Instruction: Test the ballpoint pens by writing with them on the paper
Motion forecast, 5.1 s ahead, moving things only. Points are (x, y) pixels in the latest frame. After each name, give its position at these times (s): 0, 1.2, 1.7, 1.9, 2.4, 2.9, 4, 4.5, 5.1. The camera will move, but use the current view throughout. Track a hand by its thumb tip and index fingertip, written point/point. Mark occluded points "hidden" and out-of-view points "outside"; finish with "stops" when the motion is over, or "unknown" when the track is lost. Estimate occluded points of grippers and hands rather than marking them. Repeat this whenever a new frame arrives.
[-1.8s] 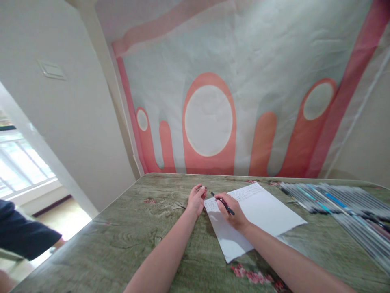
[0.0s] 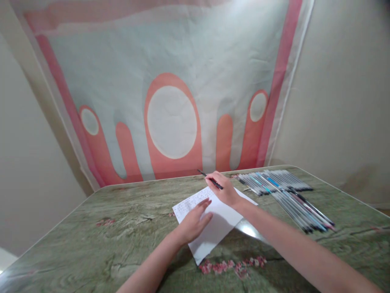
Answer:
black pen: (211, 181) (316, 208) hidden hidden hidden hidden hidden hidden hidden
white sheet of paper with writing: (212, 220) (215, 214) (219, 230) (228, 241) stops
small bunch of pens: (300, 210) (297, 205) (291, 205) (290, 204) (290, 203) (298, 214) (245, 217) (170, 223) (113, 204)
left hand: (210, 215)/(212, 202) (222, 243)/(225, 221) (219, 272)/(227, 242) (226, 278)/(233, 249) (226, 257)/(232, 243) (226, 258)/(232, 244) (234, 214)/(241, 218) (174, 204)/(177, 209) (126, 198)/(121, 200)
right hand: (210, 183)/(206, 182) (286, 226)/(282, 213) (289, 215)/(293, 198) (287, 214)/(297, 195) (292, 212)/(299, 198) (305, 227)/(305, 213) (242, 223)/(234, 213) (181, 245)/(179, 217) (207, 228)/(204, 214)

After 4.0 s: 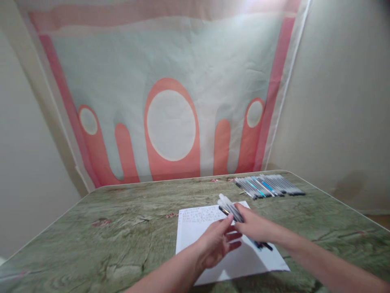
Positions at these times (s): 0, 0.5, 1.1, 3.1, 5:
small bunch of pens: (240, 219) (166, 224) (110, 204) (104, 209) (104, 209)
large bunch of pens: (268, 186) (268, 186) (268, 186) (263, 187) (188, 193)
left hand: (230, 215)/(236, 219) (172, 206)/(175, 210) (123, 199)/(118, 200) (210, 178)/(210, 183) (195, 191)/(194, 192)
right hand: (238, 225)/(230, 215) (179, 245)/(176, 219) (204, 229)/(201, 216) (270, 175)/(284, 177) (197, 175)/(187, 180)

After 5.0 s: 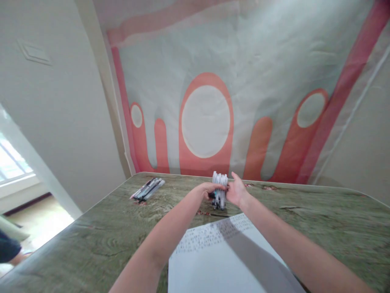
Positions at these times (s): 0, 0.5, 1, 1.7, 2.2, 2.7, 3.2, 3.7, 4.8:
large bunch of pens: (219, 190) (170, 196) (161, 196) (161, 192) (158, 192) (162, 192) stops
clear ballpoint pen: hidden hidden hidden hidden hidden hidden (175, 195) (234, 202) (242, 228)
translucent white pen cap: hidden hidden hidden hidden hidden hidden hidden (241, 187) (247, 202)
left hand: (226, 190)/(223, 191) (175, 198)/(175, 196) (164, 195)/(160, 186) (170, 199)/(166, 189) (172, 194)/(164, 186) (177, 200)/(177, 195) (175, 199)/(175, 194) (239, 196)/(240, 196) (247, 203)/(251, 212)

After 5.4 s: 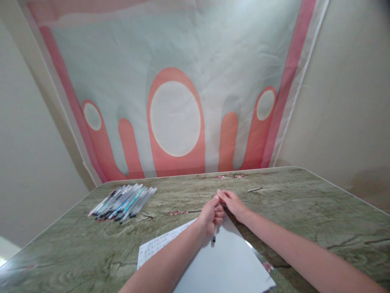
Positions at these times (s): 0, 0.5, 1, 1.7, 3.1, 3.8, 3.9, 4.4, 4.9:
clear ballpoint pen: (216, 220) (219, 221) (219, 221) (219, 222) (220, 223) (227, 230) (227, 223) (228, 205) (230, 205)
translucent white pen cap: (219, 194) (226, 192) (240, 180) stops
left hand: (219, 196)/(219, 204) (220, 197)/(225, 202) (219, 201)/(221, 202) (221, 201)/(223, 203) (223, 202)/(224, 203) (229, 206)/(231, 207) (228, 199)/(229, 201) (219, 190)/(220, 189) (219, 193)/(220, 191)
right hand: (218, 191)/(218, 199) (225, 186)/(223, 193) (238, 179)/(238, 178) (238, 181)/(239, 183) (239, 181)/(236, 179) (244, 177)/(243, 174) (244, 176)/(243, 174) (226, 191)/(221, 197) (224, 195)/(225, 203)

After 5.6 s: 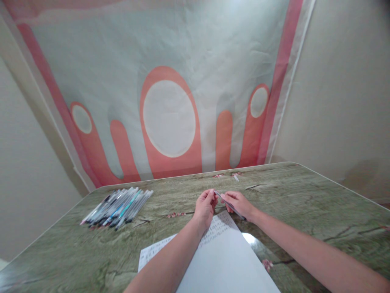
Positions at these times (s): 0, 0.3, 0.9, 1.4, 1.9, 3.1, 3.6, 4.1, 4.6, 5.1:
clear ballpoint pen: (230, 206) (230, 206) (229, 205) (230, 205) (228, 193) (246, 177) (242, 178) (244, 179) (241, 178) (238, 179)
left hand: (214, 191)/(214, 192) (213, 191)/(214, 194) (212, 191)/(213, 193) (212, 191)/(213, 194) (214, 191)/(215, 193) (217, 193)/(222, 196) stops
right hand: (223, 195)/(223, 203) (222, 196)/(223, 204) (221, 195)/(223, 204) (220, 195)/(223, 204) (225, 190)/(225, 193) (241, 176)/(241, 178) (238, 179)/(239, 180) (240, 177)/(238, 177) (240, 178)/(236, 176) (239, 181)/(233, 177)

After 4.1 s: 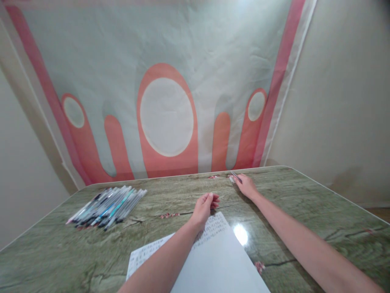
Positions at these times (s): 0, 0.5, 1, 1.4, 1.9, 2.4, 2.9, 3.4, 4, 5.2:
clear ballpoint pen: (239, 181) (236, 180) (234, 181) (232, 184) (233, 182) (233, 183) (222, 189) (207, 192) stops
left hand: (213, 194)/(218, 198) (212, 193)/(218, 198) (212, 193)/(217, 198) (212, 193)/(218, 198) (212, 193)/(218, 198) (212, 193)/(218, 198) (211, 193)/(209, 187) (197, 187)/(199, 189) (195, 188)/(197, 190) (194, 189)/(196, 192)
right hand: (235, 178)/(234, 179) (235, 180)/(232, 177) (234, 183)/(228, 179) (233, 186)/(228, 182) (235, 185)/(231, 184) (236, 185)/(231, 184) (219, 190)/(217, 194) (218, 188)/(217, 199) (218, 190)/(220, 199) (218, 191)/(218, 195)

